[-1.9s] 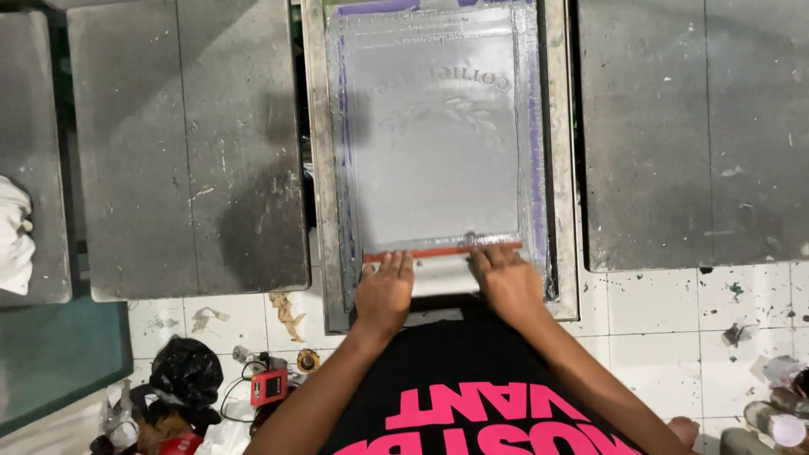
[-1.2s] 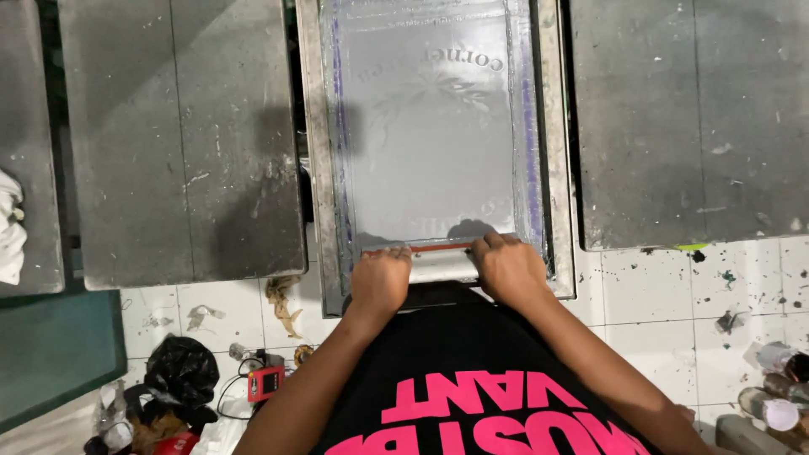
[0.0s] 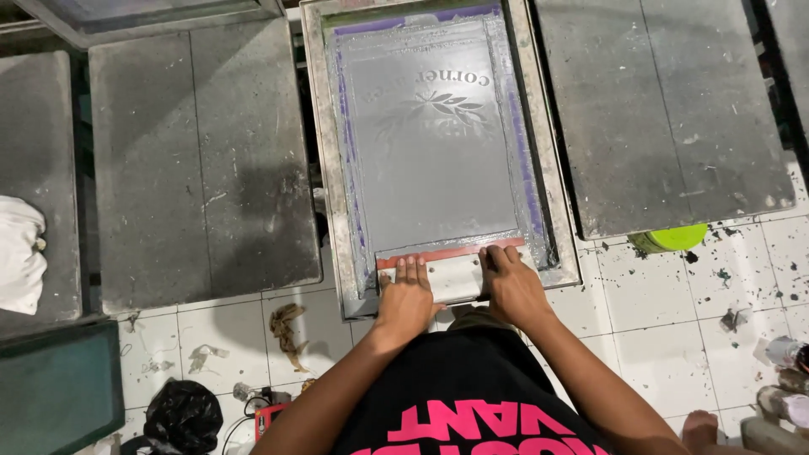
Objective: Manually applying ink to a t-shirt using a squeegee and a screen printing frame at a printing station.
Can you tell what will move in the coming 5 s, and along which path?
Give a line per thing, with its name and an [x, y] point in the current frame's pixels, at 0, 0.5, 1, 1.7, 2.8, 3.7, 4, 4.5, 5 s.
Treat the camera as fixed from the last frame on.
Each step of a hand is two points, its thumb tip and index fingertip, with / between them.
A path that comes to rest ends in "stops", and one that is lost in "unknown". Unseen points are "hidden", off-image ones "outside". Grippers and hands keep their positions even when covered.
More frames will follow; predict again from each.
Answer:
metal squeegee with red blade: [453, 273] [454, 275] [462, 278] [462, 278] [461, 274] [459, 268] [463, 240] [475, 246] [471, 226]
left hand: [442, 309]/[420, 261] [437, 290]/[409, 254] [369, 268]/[344, 251] [423, 341]/[376, 252] [443, 324]/[438, 280] [440, 297]/[432, 277] [433, 266]/[424, 253] [441, 266]/[435, 252] [434, 245]/[429, 232]
right hand: [499, 293]/[482, 254] [512, 294]/[507, 249] [594, 269]/[605, 241] [588, 259]/[584, 248] [518, 318]/[519, 281] [514, 283]/[513, 262] [510, 234]/[513, 231] [528, 241]/[533, 241] [511, 237]/[523, 225]

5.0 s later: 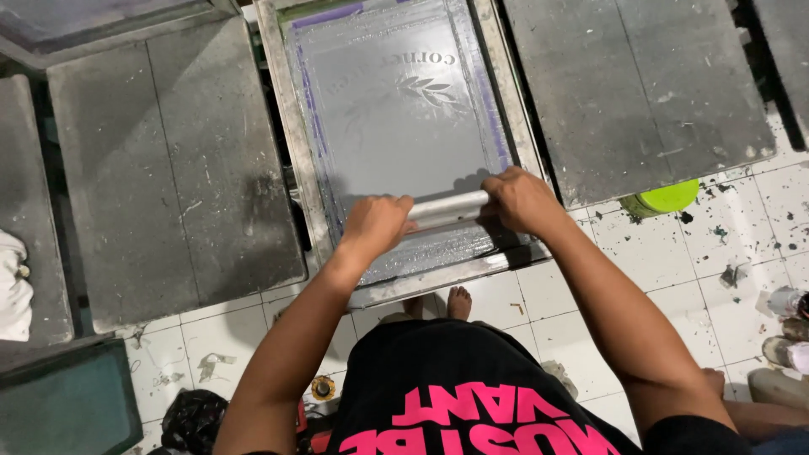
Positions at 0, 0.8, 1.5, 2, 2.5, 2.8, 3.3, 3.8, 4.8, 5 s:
metal squeegee with red blade: [445, 209] [447, 211] [436, 162] [420, 105] [401, 44] [396, 17] [398, 44] [399, 25] [400, 42] [401, 42]
left hand: [408, 232]/[401, 219] [423, 231]/[420, 218] [415, 171]/[413, 155] [401, 114]/[398, 97] [383, 50]/[378, 33] [377, 30]/[352, 11] [365, 45]/[364, 39] [359, 20]/[363, 29] [366, 42]/[377, 48] [366, 46]/[376, 52]
right hand: [484, 216]/[496, 202] [486, 216]/[488, 202] [477, 157]/[477, 145] [464, 98]/[460, 85] [444, 35]/[438, 22] [434, 14]/outside [442, 31]/[440, 26] [443, 9]/[440, 12] [440, 28]/[437, 25] [441, 29]/[438, 28]

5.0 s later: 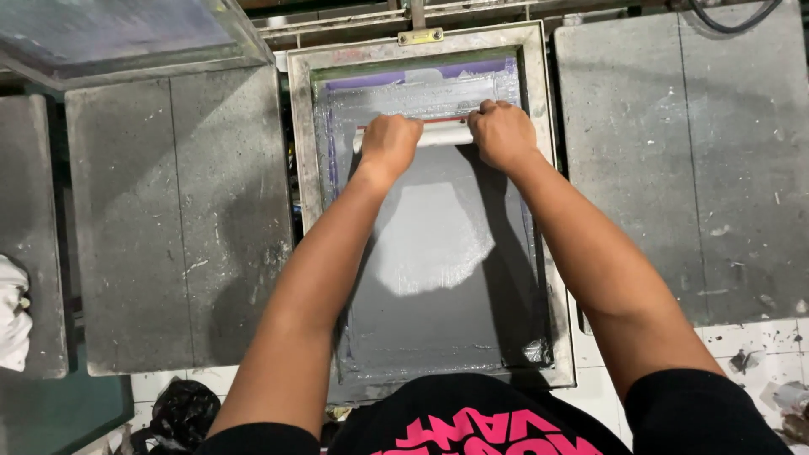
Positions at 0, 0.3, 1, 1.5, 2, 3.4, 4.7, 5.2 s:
metal squeegee with red blade: [436, 131] [439, 161] [447, 312] [446, 363] [445, 368] [406, 358] [393, 185] [387, 111]
left hand: [397, 137]/[407, 144] [403, 168]/[409, 178] [419, 310]/[424, 303] [421, 366]/[427, 355] [416, 367]/[420, 367] [373, 376]/[369, 360] [353, 206]/[353, 182] [342, 127]/[330, 112]
right hand: [481, 133]/[478, 128] [483, 166]/[483, 165] [490, 309]/[487, 304] [490, 366]/[485, 361] [491, 366]/[486, 360] [452, 363]/[460, 350] [436, 186]/[440, 182] [435, 120]/[443, 104]

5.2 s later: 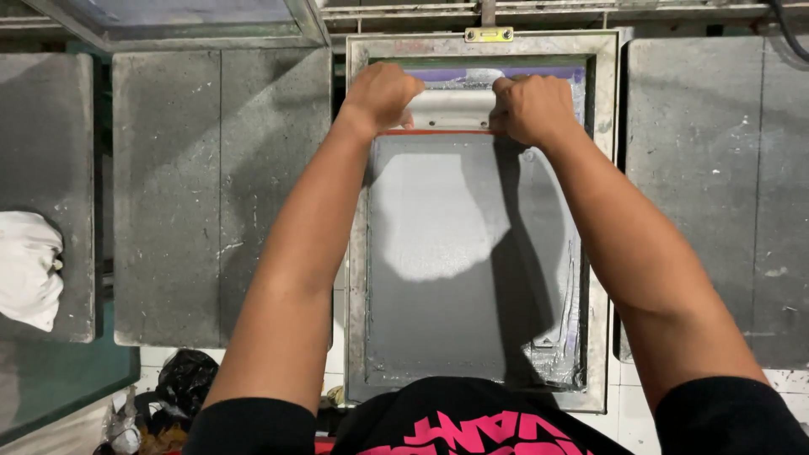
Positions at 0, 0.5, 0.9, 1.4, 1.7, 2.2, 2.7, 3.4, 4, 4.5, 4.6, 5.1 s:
metal squeegee with red blade: [451, 110] [460, 114] [459, 118] [463, 128] [464, 128] [463, 172] [452, 301] [449, 384] [446, 395] [455, 397] [453, 398] [458, 385]
left hand: [401, 122]/[393, 105] [410, 119]/[416, 103] [405, 119]/[411, 119] [406, 125]/[411, 133] [407, 132]/[412, 138] [407, 166]/[411, 173] [406, 301]/[407, 292] [410, 375]/[412, 369] [405, 391]/[413, 375] [407, 393]/[415, 376] [409, 394]/[415, 379] [408, 378]/[401, 390]
right hand: [500, 125]/[511, 109] [507, 121]/[512, 108] [507, 122]/[504, 112] [501, 130]/[499, 126] [504, 135]/[500, 127] [493, 168]/[494, 162] [484, 298]/[483, 289] [489, 385]/[487, 379] [483, 397]/[484, 388] [507, 406]/[497, 387] [504, 404]/[497, 383] [508, 392]/[505, 381]

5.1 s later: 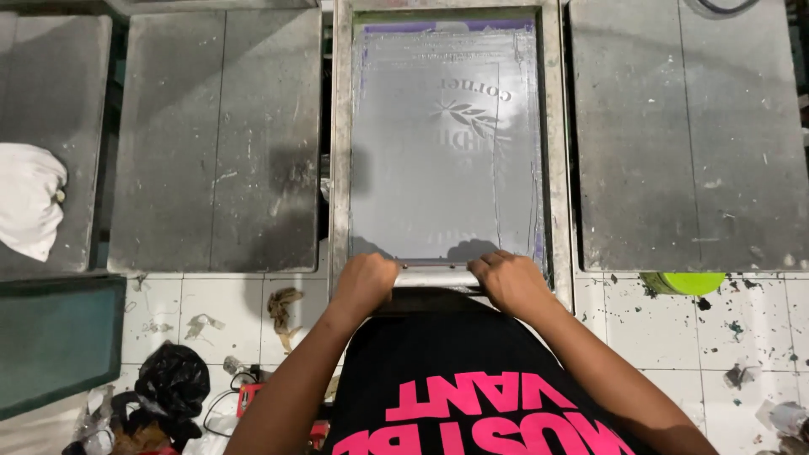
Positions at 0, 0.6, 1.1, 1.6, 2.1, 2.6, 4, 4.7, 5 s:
metal squeegee with red blade: [435, 276] [439, 233] [454, 39] [451, 34] [453, 60] [454, 44] [449, 67] [447, 134] [447, 183]
left hand: [388, 272]/[382, 283] [382, 234]/[383, 229] [405, 47]/[404, 39] [407, 45]/[405, 34] [401, 51]/[404, 56] [405, 45]/[405, 45] [404, 70]/[408, 74] [404, 135]/[409, 139] [406, 184]/[413, 177]
right hand: [480, 277]/[477, 270] [485, 236]/[493, 228] [493, 46]/[513, 33] [493, 33]/[502, 27] [505, 55]/[504, 60] [501, 47]/[506, 43] [491, 58]/[486, 54] [487, 131]/[486, 127] [487, 179]/[486, 175]

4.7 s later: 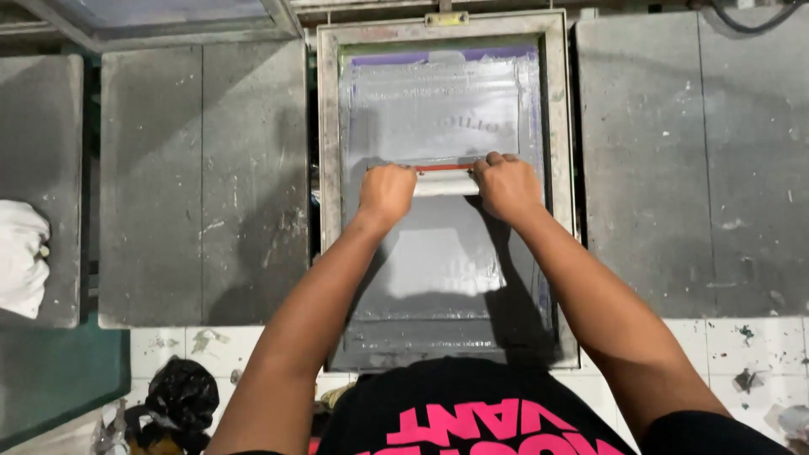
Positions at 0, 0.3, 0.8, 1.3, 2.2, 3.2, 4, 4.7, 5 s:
metal squeegee with red blade: [444, 179] [445, 230] [445, 310] [448, 342] [448, 347] stops
left hand: [397, 186]/[402, 190] [400, 238]/[408, 229] [406, 324]/[414, 307] [406, 357]/[415, 338] [402, 384]/[415, 344] [361, 289]/[335, 248] [354, 269]/[330, 227] [341, 265]/[326, 227] [336, 268]/[324, 228]
right hand: [486, 180]/[485, 175] [486, 233]/[485, 228] [485, 320]/[482, 307] [487, 351]/[486, 342] [496, 389]/[484, 352] [572, 313]/[574, 304] [580, 313]/[575, 300] [579, 309]/[578, 295] [578, 309]/[580, 294]

